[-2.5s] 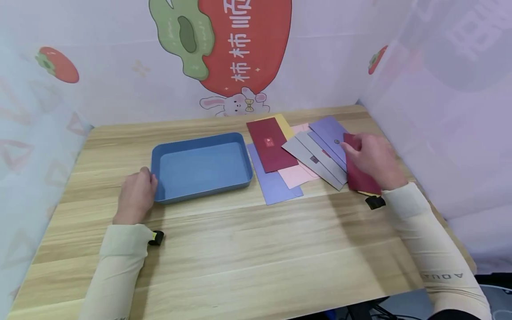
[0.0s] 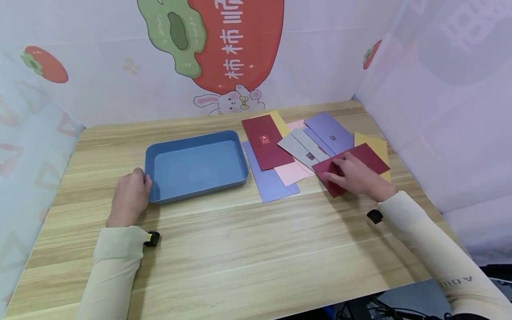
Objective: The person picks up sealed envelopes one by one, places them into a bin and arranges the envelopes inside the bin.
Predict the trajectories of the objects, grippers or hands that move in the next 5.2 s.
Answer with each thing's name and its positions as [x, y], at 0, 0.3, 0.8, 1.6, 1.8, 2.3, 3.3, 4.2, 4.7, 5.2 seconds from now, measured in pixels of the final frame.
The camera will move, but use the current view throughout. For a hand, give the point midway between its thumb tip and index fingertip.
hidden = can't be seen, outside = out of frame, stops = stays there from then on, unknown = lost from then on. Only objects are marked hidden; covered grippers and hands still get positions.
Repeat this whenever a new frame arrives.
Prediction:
dark red envelope with gold label: [351, 169] [349, 170] [349, 170] [349, 168] [346, 167] [340, 158] [324, 137] [291, 130] [270, 130] [254, 132]
right hand: [327, 170] [359, 158] [368, 165] [374, 155] [373, 150] [370, 144] [360, 130] [327, 123] [304, 121] [288, 123]

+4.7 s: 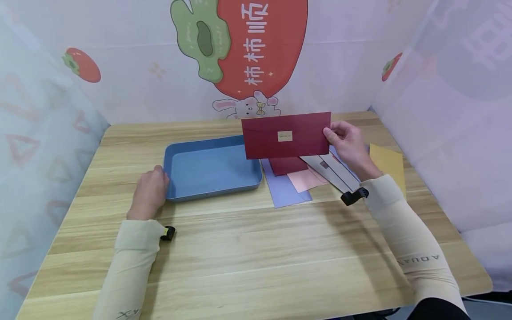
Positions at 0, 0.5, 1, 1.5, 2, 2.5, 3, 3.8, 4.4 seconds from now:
dark red envelope with gold label: [286, 136] [271, 137] [255, 135] [241, 134] [229, 135] [219, 138] [211, 142] stops
right hand: [321, 130] [305, 131] [289, 129] [275, 127] [262, 127] [250, 129] [240, 135] [237, 140] [238, 140]

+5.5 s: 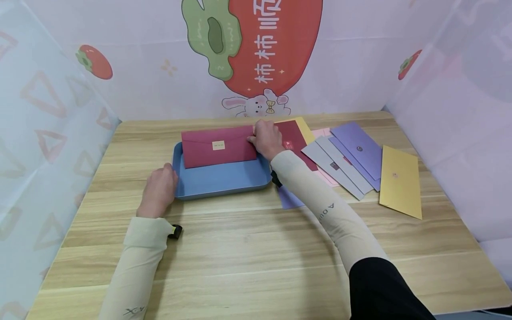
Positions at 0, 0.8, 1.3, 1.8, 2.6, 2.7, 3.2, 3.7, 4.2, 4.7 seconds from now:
dark red envelope with gold label: [219, 146] [218, 154] [221, 161] stops
right hand: [246, 139] [245, 147] [246, 147] [246, 148] [252, 143] [254, 144] [270, 144] [289, 150] [317, 153] [339, 153]

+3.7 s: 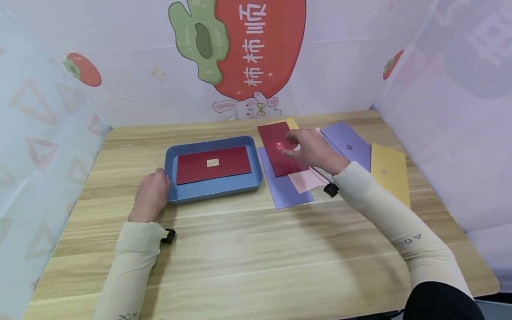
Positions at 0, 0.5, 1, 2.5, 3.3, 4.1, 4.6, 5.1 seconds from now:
yellow envelope: [390, 174] [390, 174] [390, 174] [389, 176] [389, 175] [388, 173] [384, 177] [384, 183]
right hand: [280, 150] [307, 152] [328, 152] [376, 150] [373, 148] [370, 149] [373, 152] [386, 151]

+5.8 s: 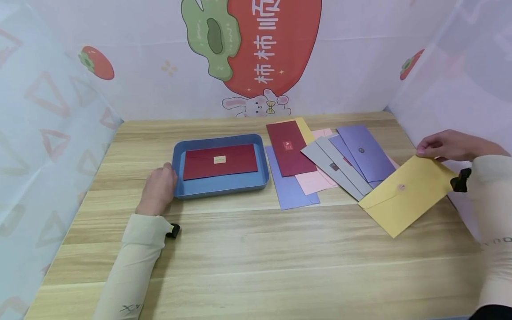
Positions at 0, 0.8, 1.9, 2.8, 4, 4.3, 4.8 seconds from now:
yellow envelope: [407, 193] [399, 182] [338, 157] [308, 152] [270, 152] [264, 151] [258, 151]
right hand: [418, 156] [416, 145] [377, 145] [346, 137] [303, 132] [297, 131] [289, 131]

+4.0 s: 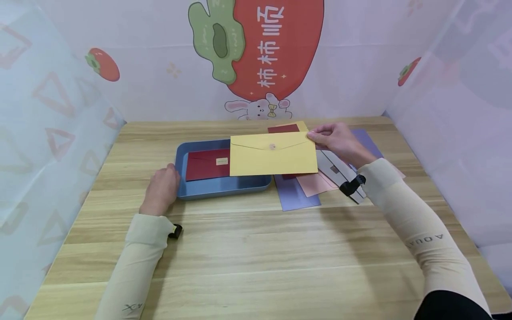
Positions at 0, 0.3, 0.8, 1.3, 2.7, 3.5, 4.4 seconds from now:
yellow envelope: [273, 154] [267, 153] [260, 153] [251, 153] [228, 159] [226, 162] [223, 166]
right hand: [305, 135] [300, 133] [291, 134] [282, 134] [252, 139] [250, 146] [247, 144]

